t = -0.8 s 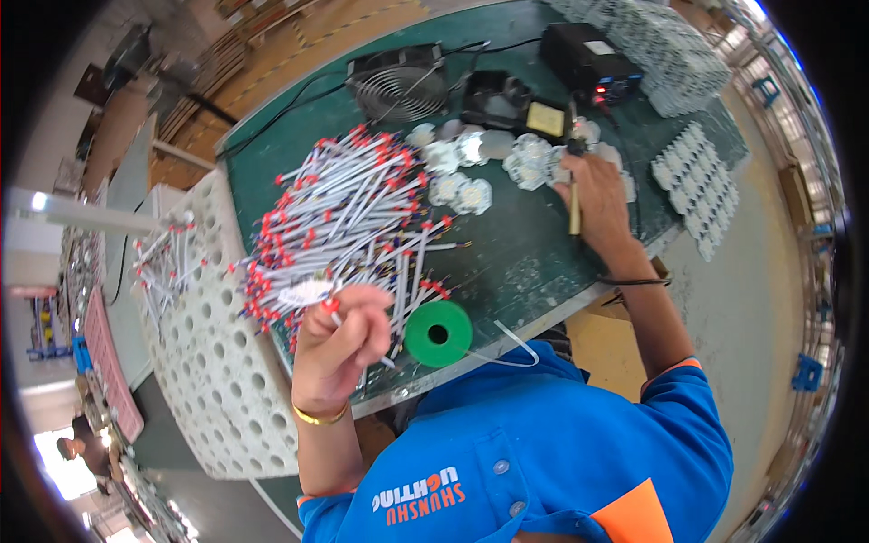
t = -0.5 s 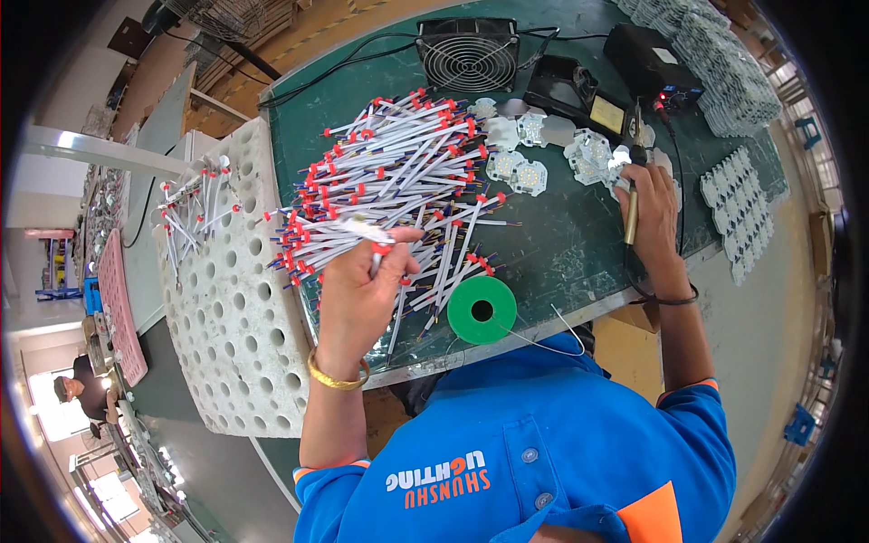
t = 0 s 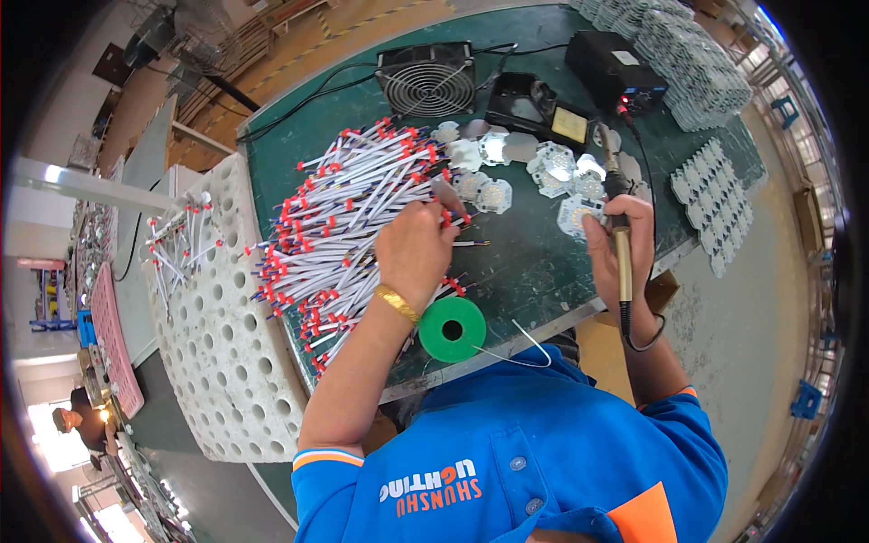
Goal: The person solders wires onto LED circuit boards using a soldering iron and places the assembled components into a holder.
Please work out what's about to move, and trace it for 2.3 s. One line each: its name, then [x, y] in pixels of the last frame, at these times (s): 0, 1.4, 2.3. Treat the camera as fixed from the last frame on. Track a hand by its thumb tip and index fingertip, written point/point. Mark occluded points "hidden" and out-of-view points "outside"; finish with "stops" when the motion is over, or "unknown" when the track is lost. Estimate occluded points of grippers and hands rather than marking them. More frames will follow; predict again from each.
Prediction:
soldering iron: [618, 210] [539, 233] [536, 244]
LED board with attached white wire: [449, 198] [404, 259] [412, 270]
white LED circuit board: [580, 217] [485, 248] [485, 261]
left hand: [457, 230]/[438, 219] [461, 291]/[465, 278] [475, 292]/[474, 295]
right hand: [588, 217]/[609, 204] [500, 262]/[527, 236] [506, 273]/[525, 248]

